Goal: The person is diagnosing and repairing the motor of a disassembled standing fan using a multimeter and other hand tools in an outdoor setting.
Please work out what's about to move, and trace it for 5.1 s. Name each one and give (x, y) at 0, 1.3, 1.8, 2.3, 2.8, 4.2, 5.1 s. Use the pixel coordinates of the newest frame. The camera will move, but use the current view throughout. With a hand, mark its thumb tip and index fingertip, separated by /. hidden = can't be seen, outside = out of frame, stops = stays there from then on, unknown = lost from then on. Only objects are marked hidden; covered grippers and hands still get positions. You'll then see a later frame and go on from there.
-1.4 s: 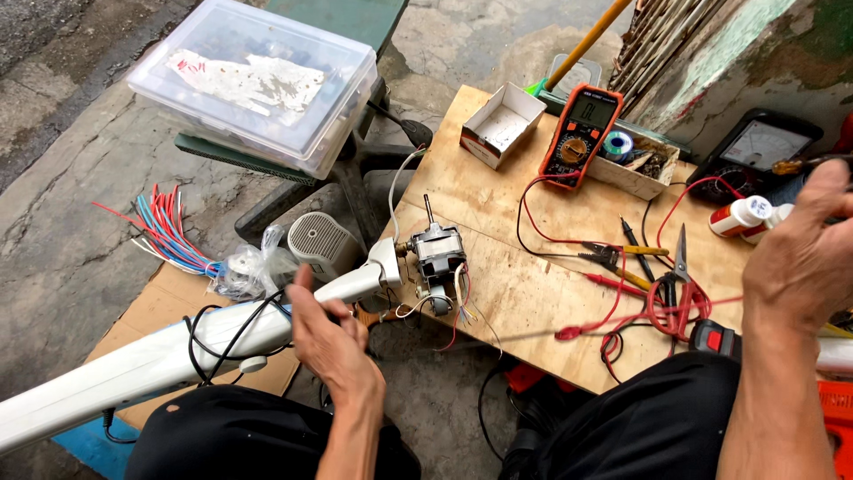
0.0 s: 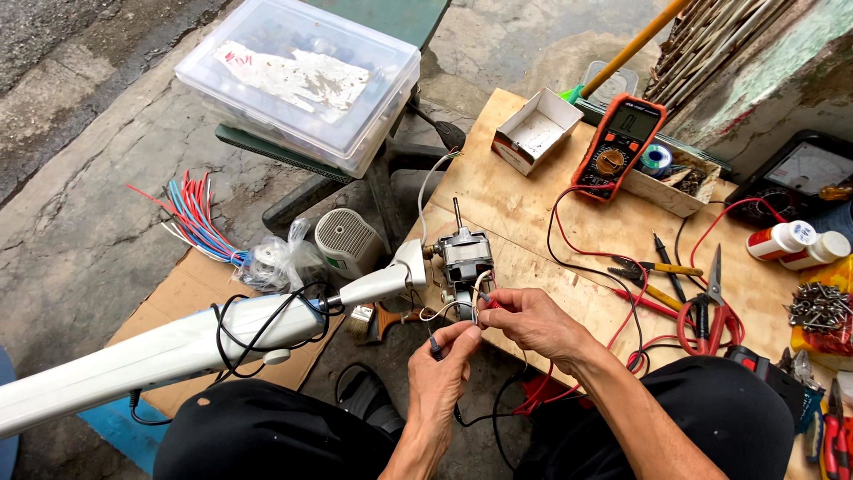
black multimeter probe: (437, 353) (445, 377) (445, 376) (451, 380) (464, 369) (476, 378) (478, 377)
red multimeter probe: (496, 308) (502, 317) (511, 327) (498, 327) (495, 325) (524, 377) (530, 373)
left hand: (474, 329)/(476, 328) (466, 327)/(471, 329) (449, 333)/(461, 337) (443, 333)/(468, 324) (458, 337)/(461, 323) (472, 343)/(474, 335) (472, 343)/(476, 335)
right hand: (478, 315)/(478, 320) (478, 314)/(485, 323) (477, 307)/(486, 321) (467, 308)/(471, 322) (465, 313)/(467, 320) (503, 343)/(488, 332) (511, 334)/(496, 326)

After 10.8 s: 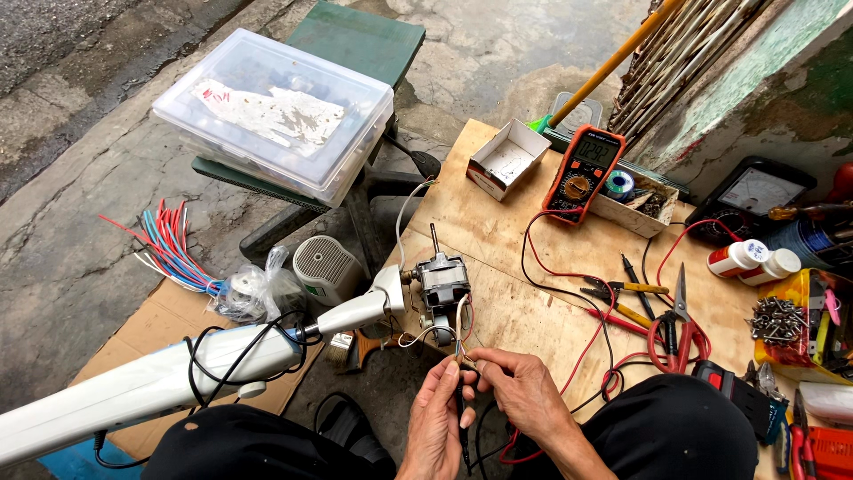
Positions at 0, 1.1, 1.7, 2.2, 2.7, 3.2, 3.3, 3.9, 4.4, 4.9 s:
right hand: (480, 363)/(464, 356) (484, 362)/(468, 356) (481, 367)/(464, 338) stops

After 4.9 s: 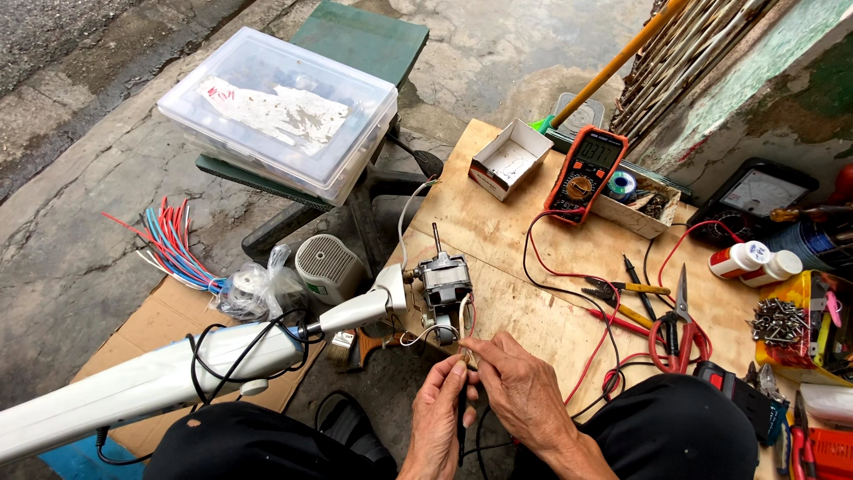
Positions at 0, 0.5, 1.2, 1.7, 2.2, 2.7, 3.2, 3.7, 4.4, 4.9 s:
red multimeter probe: (500, 384) (498, 383) (489, 378) (512, 393) stops
right hand: (477, 363)/(462, 343) (477, 361)/(460, 343) (463, 361)/(446, 341) (494, 358)/(477, 346) (485, 363)/(468, 355) (487, 358)/(471, 355) (496, 355)/(481, 348) stops

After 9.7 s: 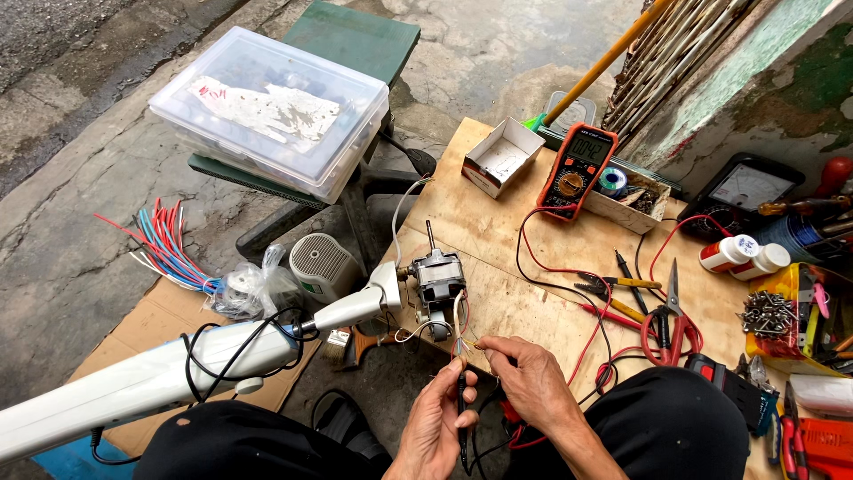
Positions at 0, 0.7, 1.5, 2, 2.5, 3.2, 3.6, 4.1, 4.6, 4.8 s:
black multimeter probe: (461, 399) (454, 400) (425, 376) (422, 376) (429, 380) (420, 371) (424, 372) (423, 371) (377, 388) (377, 391)
red multimeter probe: (509, 393) (508, 391) (508, 390) (509, 391) (509, 391) (509, 392) (505, 362) (490, 354) (499, 347) (502, 342)
left hand: (458, 361)/(463, 362) (456, 367)/(456, 355) (446, 352)/(452, 354) (443, 352)/(450, 357) (454, 362)/(454, 352) (444, 350)/(450, 349) (448, 351)/(452, 351) (446, 353)/(450, 352) (390, 363)/(392, 359) (390, 373)/(388, 363)
right hand: (491, 351)/(476, 345) (489, 349)/(474, 343) (485, 354)/(468, 349) (484, 352)/(469, 347) (483, 355)/(468, 348) (484, 351)/(469, 345) (470, 329)/(464, 339) (456, 345)/(465, 356) (468, 336)/(476, 348) (472, 332)/(475, 343)

